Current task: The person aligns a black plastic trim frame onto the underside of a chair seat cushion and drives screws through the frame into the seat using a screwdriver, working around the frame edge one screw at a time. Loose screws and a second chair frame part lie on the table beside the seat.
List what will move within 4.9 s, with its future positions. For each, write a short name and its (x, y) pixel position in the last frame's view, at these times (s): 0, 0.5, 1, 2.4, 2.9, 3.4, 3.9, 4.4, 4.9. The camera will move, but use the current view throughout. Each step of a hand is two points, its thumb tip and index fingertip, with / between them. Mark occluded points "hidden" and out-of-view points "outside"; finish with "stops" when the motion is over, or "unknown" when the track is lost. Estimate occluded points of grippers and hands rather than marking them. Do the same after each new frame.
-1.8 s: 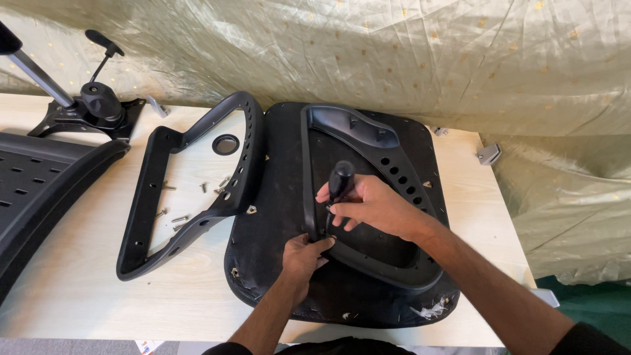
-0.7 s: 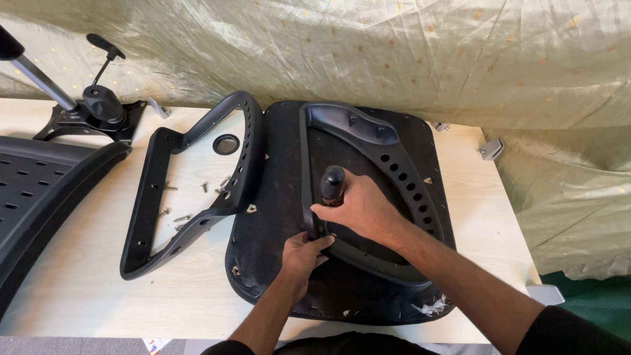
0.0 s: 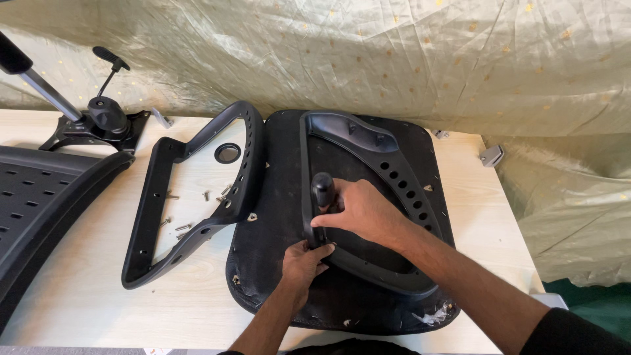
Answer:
black-handled screwdriver: (322, 202) (319, 204) (336, 199) (340, 194) (334, 204) (336, 205) (340, 199) (433, 207) (411, 232)
black plastic perforated armrest frame: (390, 171) (389, 170) (388, 171) (387, 170) (388, 171) (388, 171) (387, 171) (377, 173) (372, 175)
left hand: (332, 246)/(329, 249) (332, 244)/(328, 247) (332, 246)/(329, 249) (329, 245)/(328, 246) (332, 246)/(327, 249) (328, 247)/(327, 246) (326, 245)/(325, 245) (287, 235)/(270, 222) (320, 252)/(326, 251)
right hand: (319, 225)/(328, 211) (323, 224)/(313, 214) (324, 219)/(321, 211) (327, 214)/(344, 205) (329, 223)/(322, 212) (327, 224)/(322, 213) (331, 218)/(326, 211) (415, 204)/(422, 217) (407, 218)/(414, 216)

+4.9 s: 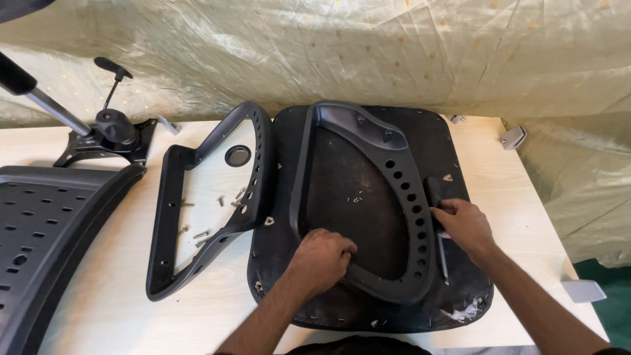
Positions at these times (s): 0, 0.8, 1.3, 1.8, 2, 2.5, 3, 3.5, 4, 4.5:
black-handled screwdriver: (438, 223) (433, 208) stops
left hand: (347, 253)/(352, 251) (343, 260)/(351, 269) (343, 259)/(354, 265) (346, 257)/(352, 256) (347, 257)/(352, 258) (351, 257)/(354, 260) (347, 254)/(354, 256) stops
right hand: (433, 209)/(439, 206) (343, 202)/(348, 199) (352, 229)/(354, 230) (356, 263)/(357, 262) (356, 264)/(357, 263) (353, 264)/(358, 266) (350, 265)/(357, 267) (350, 266)/(356, 269) (349, 264)/(352, 265) (353, 264)/(358, 264)

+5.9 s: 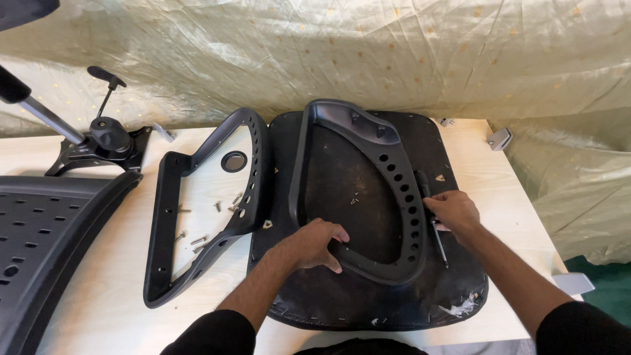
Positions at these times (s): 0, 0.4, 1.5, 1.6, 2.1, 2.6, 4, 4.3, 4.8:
black-handled screwdriver: (430, 208) (445, 184) (352, 196) (351, 197) (344, 202) (353, 200) (352, 204) (359, 206) (350, 204)
left hand: (336, 274)/(345, 241) (357, 277)/(344, 243) (357, 274)/(339, 243) (357, 274)/(339, 243) (359, 278)/(345, 252) stops
right hand: (427, 200)/(429, 205) (451, 185)/(442, 183) (349, 214)/(349, 198) (347, 215)/(348, 198) (336, 222)/(336, 210) (340, 218)/(339, 215) (346, 222)/(340, 215) (342, 225)/(359, 217) (340, 226)/(349, 216)

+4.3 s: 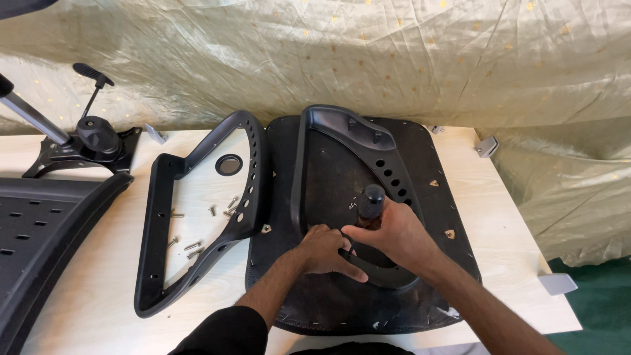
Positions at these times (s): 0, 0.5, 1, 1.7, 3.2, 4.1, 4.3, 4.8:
black-handled screwdriver: (367, 214) (359, 213) (361, 209) (362, 213) (351, 220) (350, 215) (352, 213) (487, 176)
left hand: (361, 284)/(347, 258) (359, 285)/(345, 262) (361, 284)/(345, 260) (360, 284)/(345, 261) (357, 285)/(346, 261) (357, 286)/(341, 264) (357, 286)/(342, 264) (383, 275)/(371, 251)
right hand: (350, 233)/(365, 225) (349, 235)/(356, 225) (353, 230)/(348, 220) (353, 232)/(357, 219) (343, 243)/(343, 231) (346, 238)/(344, 228) (345, 236)/(344, 226) (470, 175)/(467, 186)

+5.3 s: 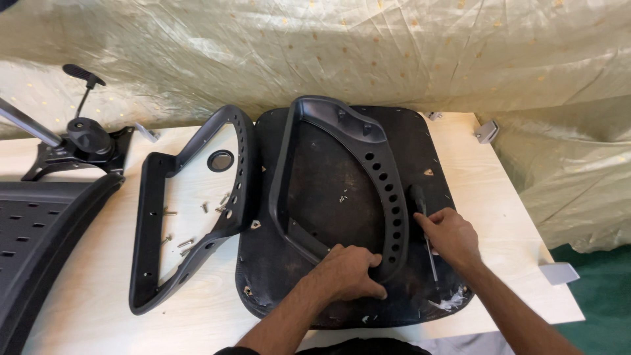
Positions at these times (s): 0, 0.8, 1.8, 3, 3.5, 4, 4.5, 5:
black-handled screwdriver: (425, 225) (403, 227) (403, 227) (403, 227) (407, 227) (402, 173) (335, 191) (328, 192)
black plastic perforated armrest frame: (375, 162) (359, 155) (360, 149) stops
left hand: (382, 300)/(375, 267) (372, 291)/(360, 260) (338, 279)/(328, 257) (337, 278)/(328, 258) (328, 248)/(333, 258) (328, 247)/(331, 257) (327, 247)/(327, 259) (327, 248)/(325, 261)
right hand: (417, 217)/(430, 228) (336, 202)/(338, 198) (337, 249)/(337, 248) (336, 233)/(334, 234) (396, 228)/(414, 217) (402, 172)/(398, 174) (333, 195)/(336, 188) (327, 202)/(328, 190)

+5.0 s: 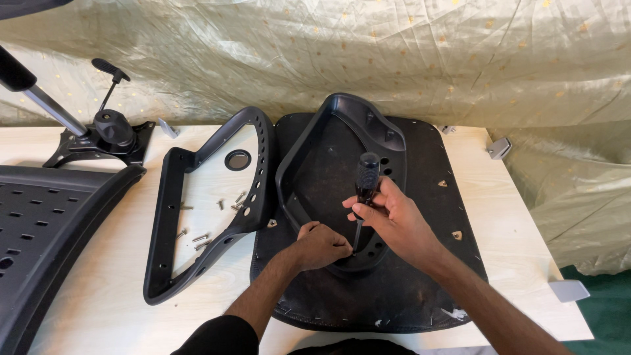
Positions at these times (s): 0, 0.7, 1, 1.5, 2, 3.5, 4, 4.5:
black-handled screwdriver: (365, 193) (352, 206) (349, 208) (342, 206) (351, 201) (361, 202) (372, 199) (382, 207)
left hand: (349, 250)/(346, 264) (349, 253)/(341, 267) (349, 252)/(345, 264) (348, 251)/(344, 264) (355, 274)/(348, 263) (357, 281)/(349, 259) stops
right hand: (359, 204)/(359, 192) (350, 225)/(341, 216) (342, 229)/(344, 220) (345, 231)/(338, 219) (349, 223)/(335, 217) (351, 229)/(355, 220) (366, 222)/(351, 213) (356, 228)/(367, 227)

